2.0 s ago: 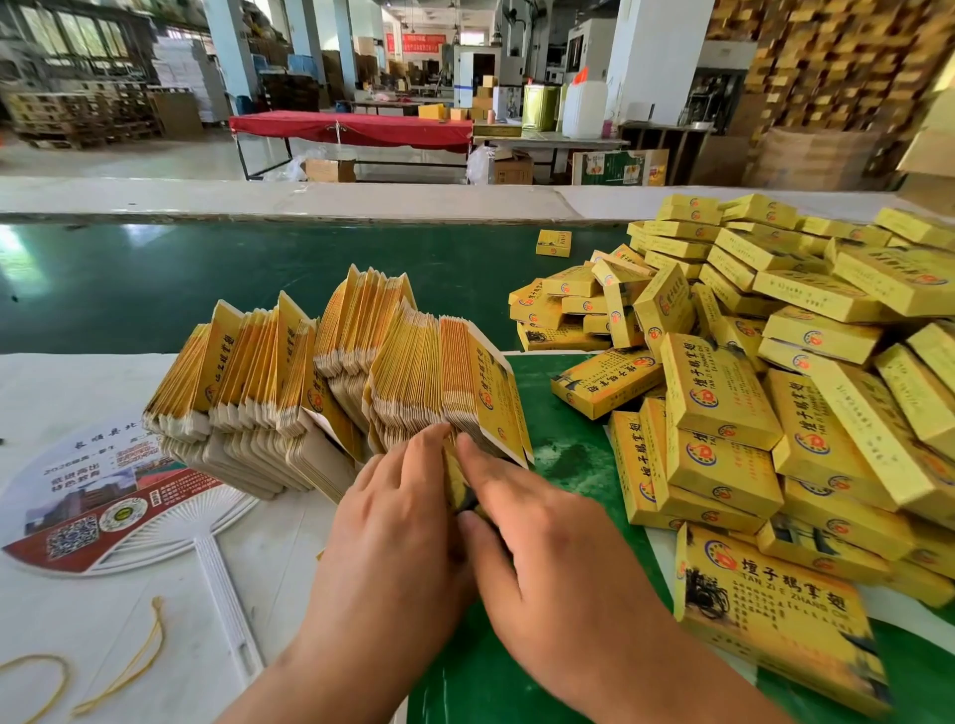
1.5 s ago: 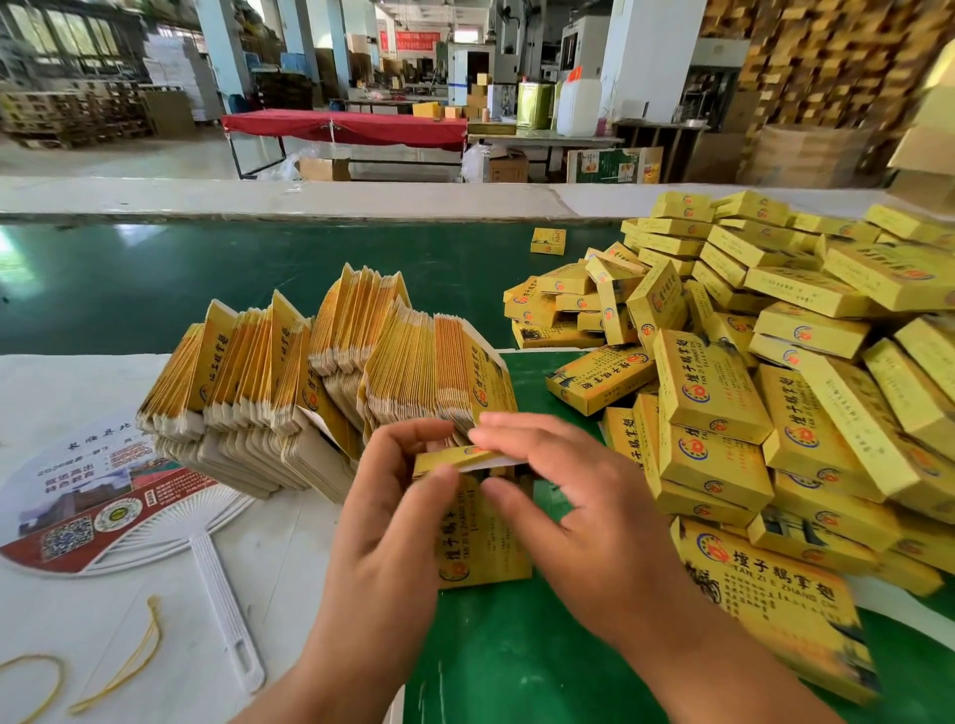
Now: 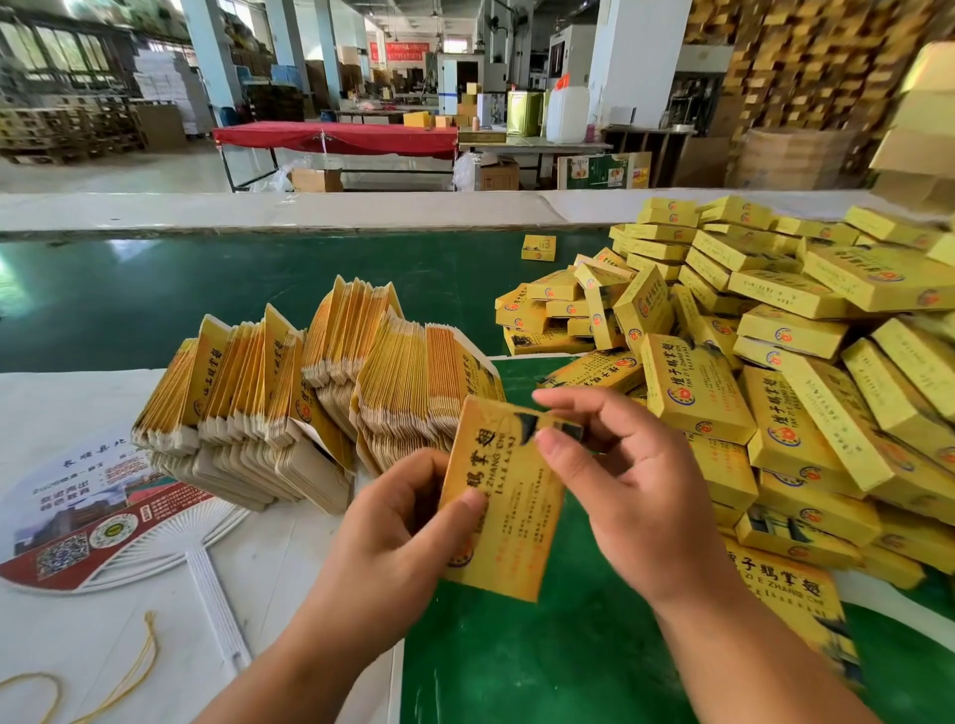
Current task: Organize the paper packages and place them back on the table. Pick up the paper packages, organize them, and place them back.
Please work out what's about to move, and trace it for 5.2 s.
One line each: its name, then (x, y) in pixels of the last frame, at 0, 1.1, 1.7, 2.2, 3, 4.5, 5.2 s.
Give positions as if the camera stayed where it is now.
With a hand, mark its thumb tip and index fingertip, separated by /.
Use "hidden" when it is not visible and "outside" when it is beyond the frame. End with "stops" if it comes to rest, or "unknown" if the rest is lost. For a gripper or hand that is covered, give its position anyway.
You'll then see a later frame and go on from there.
yellow paper box: (504, 497) (694, 329) (706, 364) stops
yellow paper box: (477, 373) (477, 373) (477, 373) (464, 369) (417, 537) (479, 507) (457, 509)
left hand: (488, 498)/(496, 500) (425, 449)/(478, 507) (422, 446)/(466, 502) (390, 436)/(437, 489) (417, 435)/(519, 477) (515, 556)/(498, 477) (478, 478)/(448, 478)
right hand: (539, 440)/(529, 406) (703, 382)/(695, 325) (549, 437)/(553, 363) (530, 405)/(536, 429) (526, 389)/(518, 399) (473, 485)/(457, 469) (495, 474)/(456, 495)

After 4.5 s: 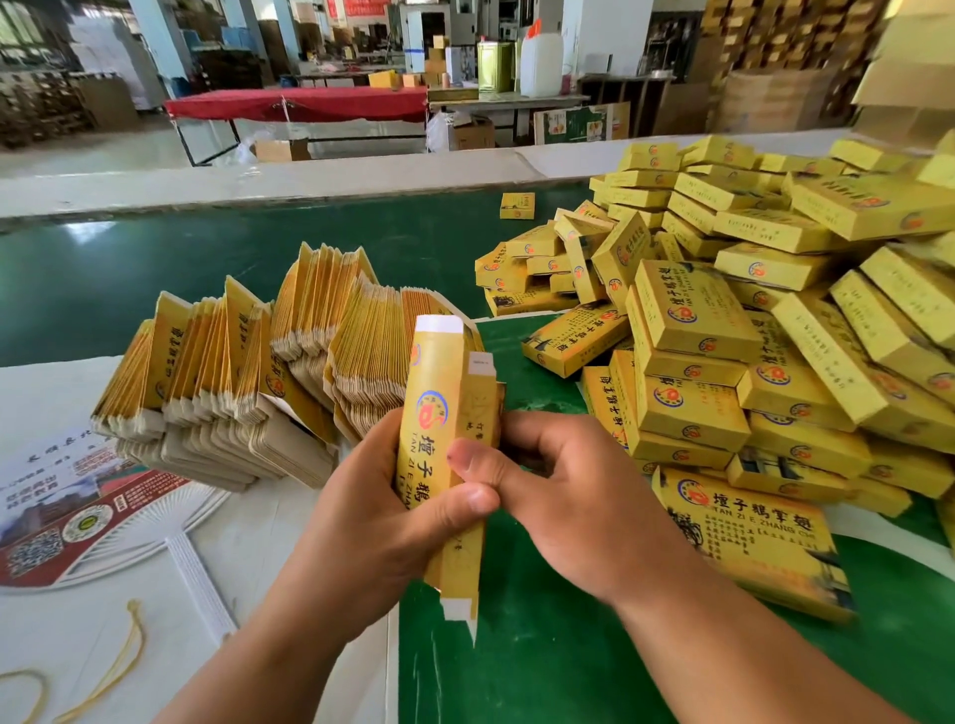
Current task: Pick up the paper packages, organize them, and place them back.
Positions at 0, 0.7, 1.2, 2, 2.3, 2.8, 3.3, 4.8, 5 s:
yellow paper box: (451, 463) (435, 467) (432, 476) (462, 498) (452, 478) (410, 532) (444, 540) (428, 525) (426, 523)
left hand: (499, 513)/(480, 436) (457, 437)/(430, 441) (394, 412)/(432, 437) (419, 421)/(435, 439) (513, 478)/(486, 413) (416, 509)/(483, 455) (469, 508)/(474, 441) (400, 402)/(394, 438) (392, 418)/(393, 417)
right hand: (453, 446)/(438, 431) (476, 432)/(439, 458) (484, 418)/(484, 470) (508, 387)/(499, 449) (481, 407)/(432, 422) (476, 429)/(471, 384) (488, 417)/(502, 467) (479, 442)/(460, 376) (482, 428)/(464, 371)

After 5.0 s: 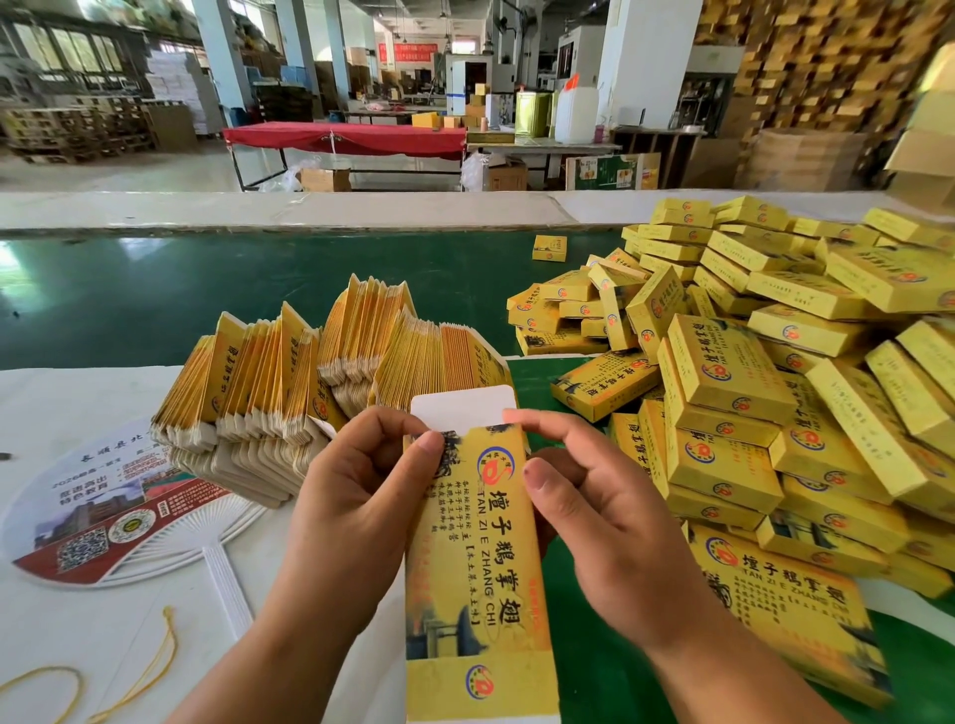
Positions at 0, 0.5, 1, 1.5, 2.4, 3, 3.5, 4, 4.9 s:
yellow paper box: (477, 560) (503, 572) (501, 579) (489, 587) (499, 517) (477, 500) (563, 519) (513, 512) (506, 517)
left hand: (440, 453)/(438, 451) (475, 480)/(473, 451) (468, 457)/(465, 471) (475, 471)/(471, 441) (552, 585)/(500, 467) (545, 554)/(470, 411) (522, 542)/(528, 465) (497, 506)/(464, 454) (483, 494)/(474, 491)
right hand: (525, 471)/(510, 414) (531, 466)/(519, 438) (521, 481)/(516, 460) (518, 470)/(527, 483) (515, 461)/(529, 492) (506, 481)/(493, 451) (554, 454)/(543, 476) (540, 467)/(536, 432) (542, 485)/(538, 430)

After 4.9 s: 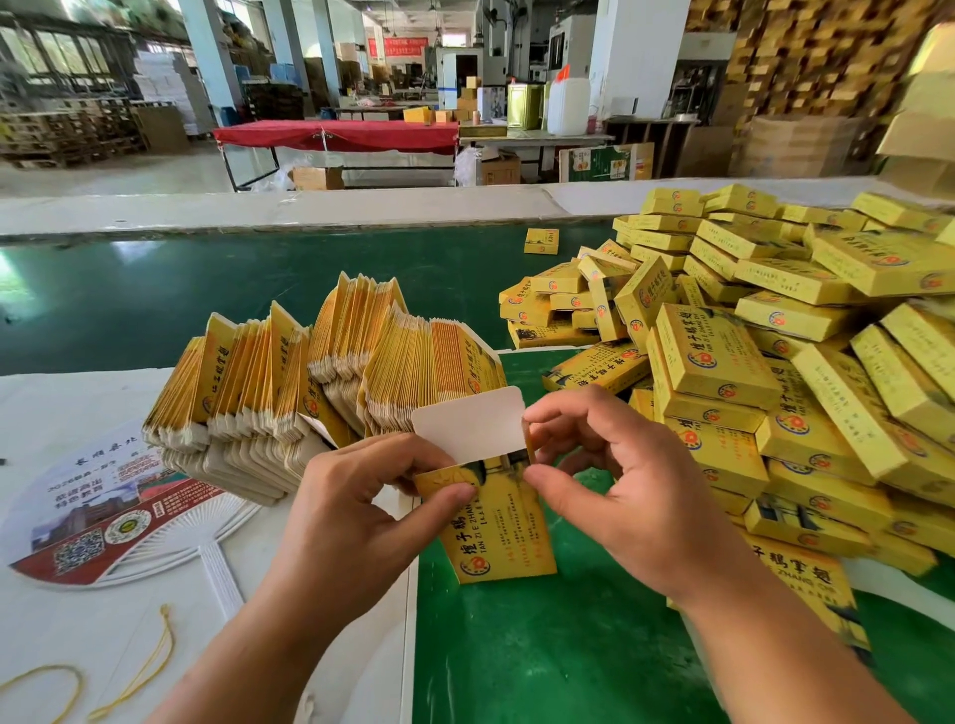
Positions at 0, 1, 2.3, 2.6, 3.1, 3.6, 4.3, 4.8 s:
yellow paper box: (492, 508) (471, 514) (474, 496) (484, 496) (452, 482) (475, 526) (469, 530) (507, 482)
left hand: (469, 486)/(461, 483) (456, 486)/(457, 430) (522, 544)/(479, 442) (525, 557)/(481, 438) (498, 523)/(439, 403) (447, 451)/(488, 460) (426, 456)/(457, 478) (494, 494)/(501, 468)
right hand: (528, 476)/(523, 422) (516, 478)/(498, 411) (491, 457)/(494, 452) (510, 446)/(507, 461) (469, 485)/(456, 420) (480, 497)/(451, 443) (485, 496)/(457, 455) (547, 423)/(547, 379)

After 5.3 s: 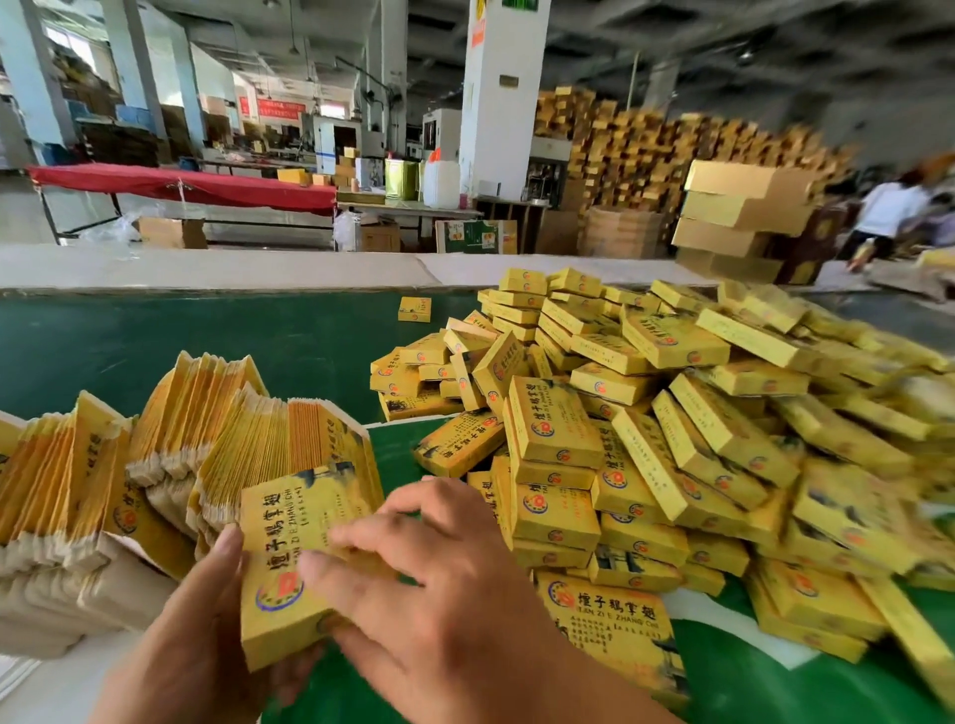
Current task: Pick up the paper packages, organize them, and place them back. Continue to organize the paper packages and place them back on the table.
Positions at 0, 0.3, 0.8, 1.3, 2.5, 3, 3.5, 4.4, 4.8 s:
yellow paper box: (306, 555) (558, 375) (569, 390) (566, 398) stops
yellow paper box: (352, 460) (352, 460) (352, 460) (335, 468) (304, 655) (296, 631) (289, 666) (312, 632) (311, 649)
left hand: (261, 513)/(353, 552) (255, 545)/(326, 607) (273, 547)/(328, 608) (230, 539)/(280, 580) unknown
right hand: (349, 593)/(329, 527) (565, 412)/(566, 359) (553, 428)/(547, 383) (329, 556)/(347, 468) (387, 544)/(368, 542) (362, 559)/(344, 475) (329, 624)/(314, 599) (337, 606)/(314, 604) (346, 585)/(362, 651)

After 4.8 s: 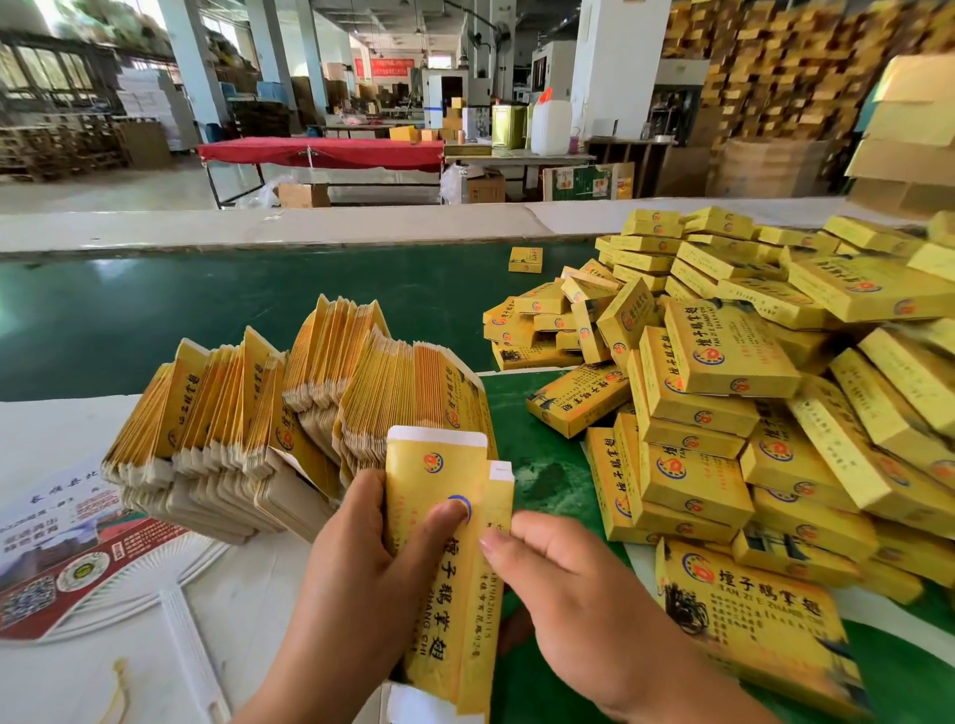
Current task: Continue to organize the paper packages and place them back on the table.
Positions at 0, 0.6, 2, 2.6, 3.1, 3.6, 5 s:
yellow paper box: (445, 575) (457, 565) (430, 576) (444, 596) (480, 604) (518, 615) (472, 627)
left hand: (456, 507)/(418, 518) (393, 474)/(412, 529) (430, 539)/(477, 504) (455, 610)/(498, 523) (474, 563)/(449, 481) (505, 578)/(488, 559) (469, 548)/(457, 508)
right hand: (477, 520)/(490, 585) (493, 499)/(496, 551) (489, 541)/(490, 453) (510, 509)/(513, 533) (525, 495)/(521, 530) (531, 488)/(541, 537) (504, 520)/(478, 493)

